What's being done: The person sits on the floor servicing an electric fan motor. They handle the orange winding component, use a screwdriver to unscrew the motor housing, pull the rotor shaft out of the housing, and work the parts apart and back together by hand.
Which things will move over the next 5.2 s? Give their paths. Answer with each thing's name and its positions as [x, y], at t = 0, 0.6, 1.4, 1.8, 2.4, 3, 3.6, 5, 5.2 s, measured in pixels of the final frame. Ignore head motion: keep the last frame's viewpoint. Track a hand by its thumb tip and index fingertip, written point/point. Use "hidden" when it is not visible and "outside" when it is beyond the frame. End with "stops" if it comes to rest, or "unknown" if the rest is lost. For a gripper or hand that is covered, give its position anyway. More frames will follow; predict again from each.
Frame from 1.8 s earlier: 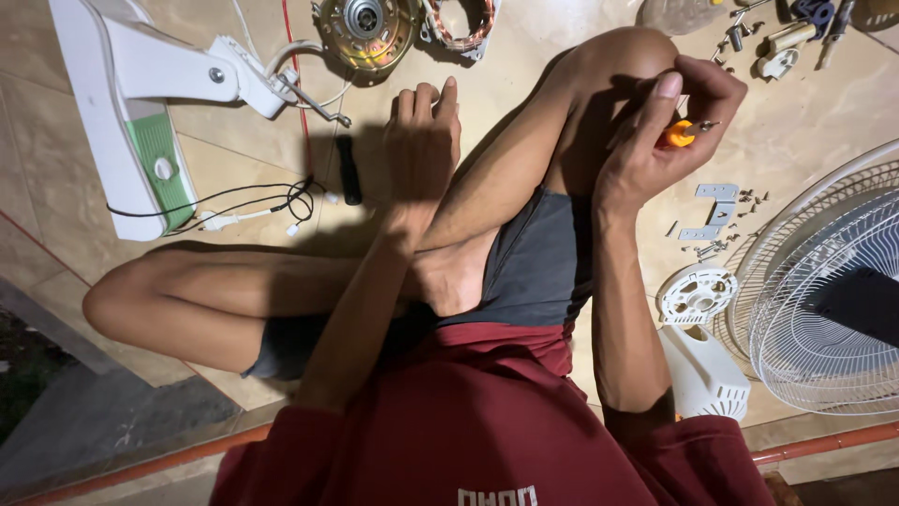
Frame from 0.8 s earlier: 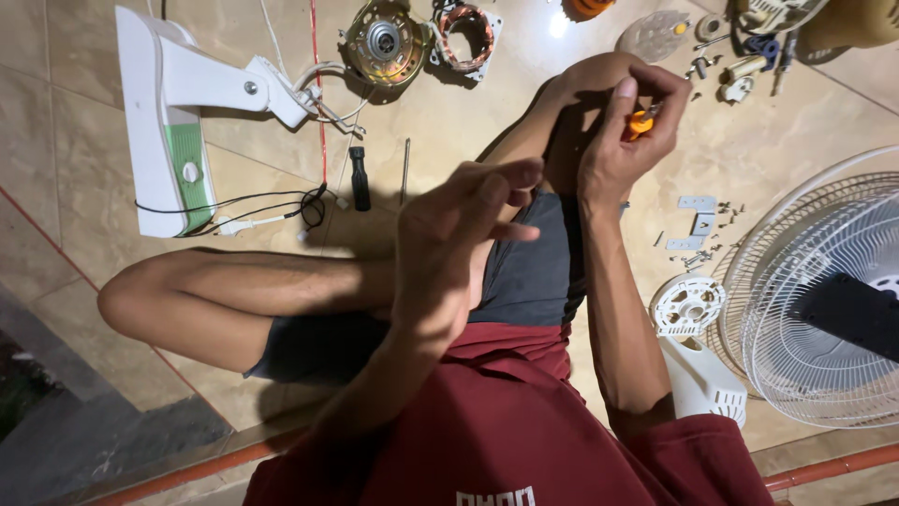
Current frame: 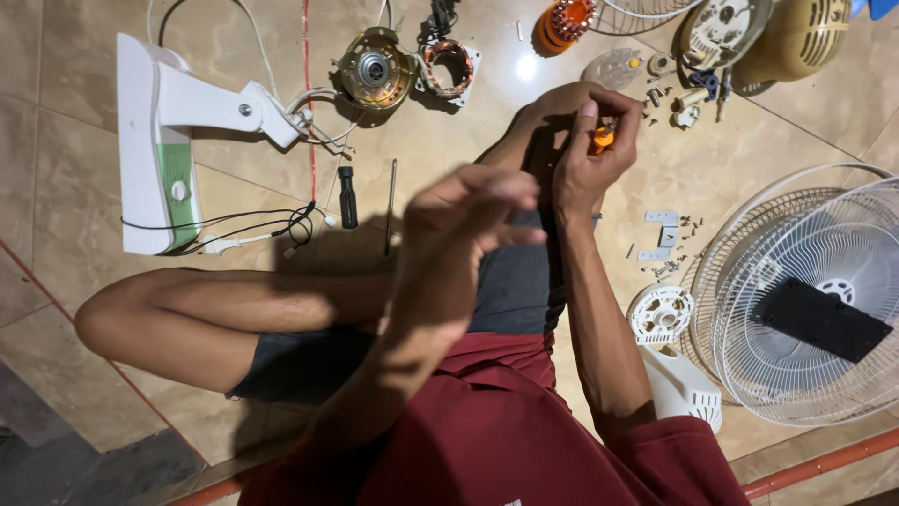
orange and red screwdriver: [601, 138] [498, 100] [419, 112] [414, 111] [411, 107] [423, 121] [438, 125] [424, 116] [427, 120]
brass-colored motor housing: [375, 70] [375, 70] [382, 76] [385, 78] [388, 80] [388, 80] [386, 79] [389, 83] [385, 77]
left hand: [489, 182]/[512, 177] [340, 91]/[317, 59] [360, 104]/[348, 103] [363, 106]/[354, 101] [363, 104]/[355, 101] [366, 99]/[353, 98] [364, 100]/[347, 87] [360, 98]/[351, 93] [360, 94]/[346, 82]
right hand: [592, 103]/[595, 101] [498, 129]/[505, 72] [414, 116]/[427, 103] [412, 117]/[421, 105] [408, 114]/[417, 102] [420, 124]/[430, 110] [436, 129]/[444, 117] [419, 118]/[430, 100] [422, 128]/[434, 108]

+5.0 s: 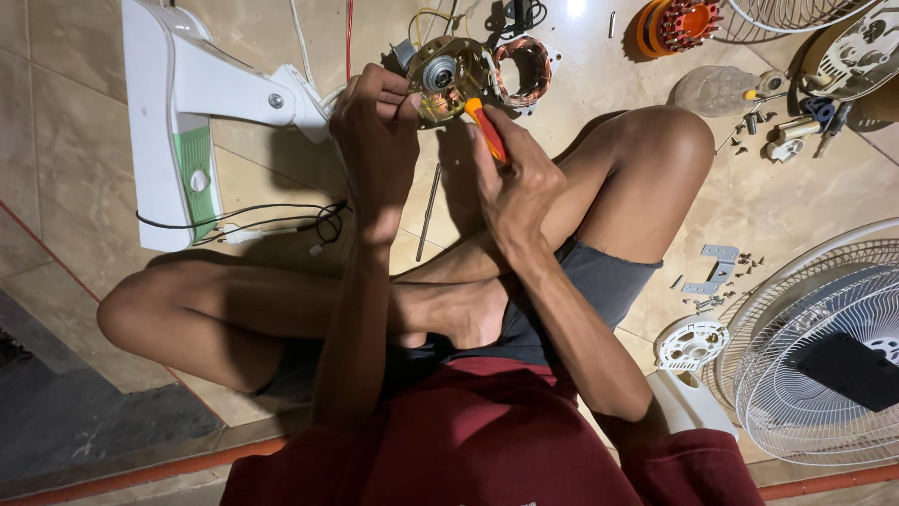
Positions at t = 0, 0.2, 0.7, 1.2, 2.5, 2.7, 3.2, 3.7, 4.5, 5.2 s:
orange and red screwdriver: [483, 124] [488, 133] [523, 189] [575, 164] [567, 159] [567, 159] [562, 159] [472, 169] [476, 196] [476, 196]
left hand: [410, 93]/[401, 89] [413, 94]/[399, 81] [454, 120]/[465, 118] [490, 186]/[529, 176] [528, 245]/[563, 219] [523, 244]/[540, 214] [171, 173]/[158, 142] [305, 136]/[278, 102] [450, 306]/[432, 245] [404, 242]/[354, 183]
right hand: [477, 126]/[492, 106] [481, 141]/[498, 120] [516, 194]/[537, 172] [568, 170]/[583, 151] [563, 164]/[577, 143] [561, 162]/[577, 144] [556, 160]/[573, 143] [477, 176]/[484, 158] [391, 121]/[332, 108] [401, 213]/[355, 198]

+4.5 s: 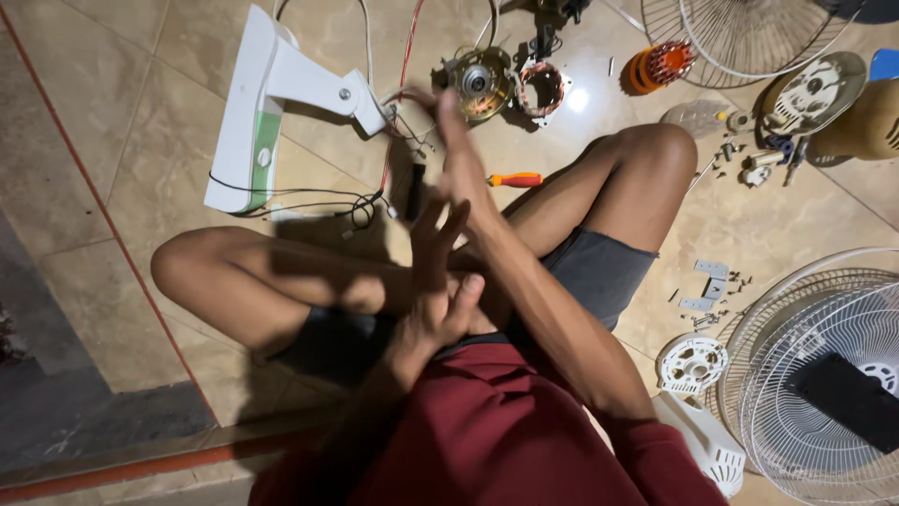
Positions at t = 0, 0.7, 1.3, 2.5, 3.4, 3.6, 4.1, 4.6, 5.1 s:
black screwdriver handle: [414, 191] [414, 191] [414, 191] [393, 187] [418, 215] [431, 217] [429, 221] [442, 219] [464, 197]
long metal screwdriver shaft: [454, 205] [454, 205] [454, 205] [447, 180] [516, 168] [508, 188] [487, 203] [471, 212] [491, 169]
left hand: [473, 267]/[463, 207] [435, 215]/[401, 160] [382, 90]/[363, 109] [397, 191]/[411, 200] [427, 216]/[436, 200] [436, 220]/[443, 205] [439, 224]/[443, 205] [445, 225]/[450, 203] [442, 209]/[433, 181]
right hand: [442, 102]/[392, 99] [436, 187]/[396, 179] [494, 180]/[497, 164] [450, 195]/[459, 191] [505, 172]/[518, 155] [515, 175]/[514, 170] [482, 196]/[483, 192] [493, 196]/[496, 194] [462, 207]/[455, 194]

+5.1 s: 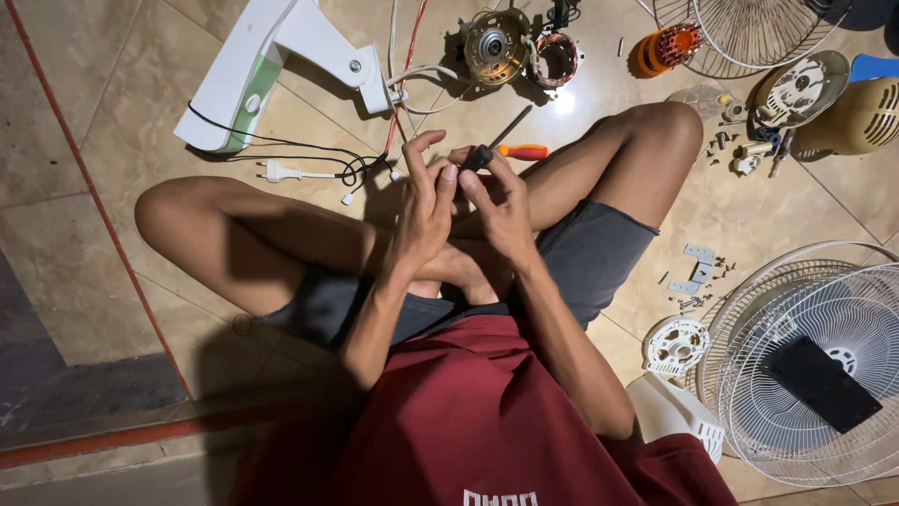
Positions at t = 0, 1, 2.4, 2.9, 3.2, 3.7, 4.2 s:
black screwdriver handle: [475, 160] [488, 158] [461, 159] [468, 155] [464, 144] [470, 158] [483, 160]
long metal screwdriver shaft: [510, 126] [432, 134] [425, 137] [430, 137] [429, 132] [426, 137] [425, 144]
white and green fan base: [257, 58] [292, 6] [315, 11] [316, 9] [314, 18] stops
left hand: [450, 172]/[442, 145] [392, 59]/[360, 50] [373, 54]/[343, 69] [379, 50]/[343, 68] [375, 49]/[343, 68] [375, 47]/[347, 62] [376, 60]/[352, 75]
right hand: [472, 171]/[464, 158] [475, 155]/[473, 149] [462, 167]/[471, 159] [466, 155]/[474, 162] [466, 153]/[467, 131] [461, 165]/[462, 153] [471, 167]/[467, 164]

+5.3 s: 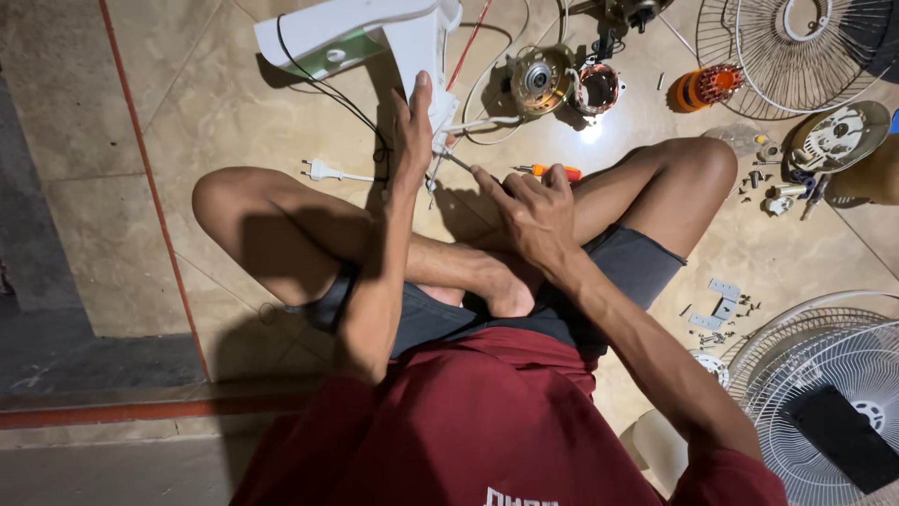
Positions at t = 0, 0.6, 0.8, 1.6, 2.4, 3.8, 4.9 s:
black screwdriver handle: [485, 177] [498, 174] [511, 180] [508, 177] [531, 219] [614, 360] [600, 368]
long metal screwdriver shaft: [457, 160] [466, 158] [469, 160] [472, 159] hidden [658, 343] [623, 359]
left hand: [419, 70]/[392, 82] [420, 72]/[393, 86] [423, 76]/[394, 91] [419, 81]/[393, 95] [422, 70]/[394, 90] [383, 63]/[400, 83] [381, 66]/[399, 88]
right hand: [486, 193]/[489, 177] [507, 184]/[502, 165] [498, 184]/[512, 157] [525, 184]/[526, 167] [462, 167]/[452, 136] [662, 332]/[652, 329] [637, 342]/[634, 336]

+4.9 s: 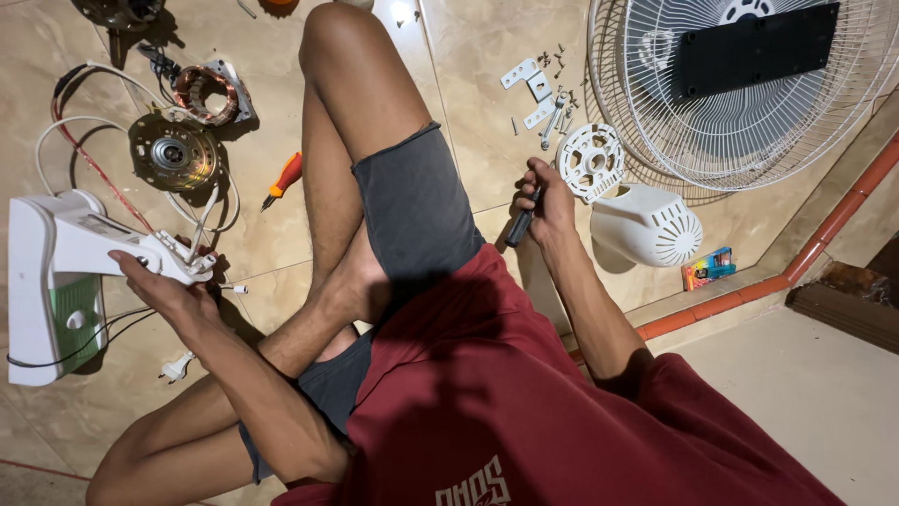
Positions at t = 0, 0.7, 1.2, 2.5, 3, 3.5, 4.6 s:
orange and red screwdriver: [285, 179] [285, 179] [285, 179] [285, 179] [285, 179] [285, 179] [239, 143]
black screwdriver handle: [521, 225] [325, 219] [228, 278] stops
long metal screwdriver shaft: [537, 193] [309, 175] [245, 221] [245, 221] [245, 221] [245, 221] hidden
white and green fan base: [67, 267] [46, 282] [53, 283] [66, 293] stops
left hand: [103, 254]/[152, 237] [98, 267]/[146, 229] [104, 255]/[137, 243] [136, 261]/[140, 271] [145, 266]/[146, 276] [254, 254]/[241, 255] [227, 152]/[221, 149]
right hand: [537, 165]/[530, 163] [308, 186]/[317, 190] [265, 227]/[254, 206] outside outside [303, 113]/[308, 97] [258, 155]/[250, 136]

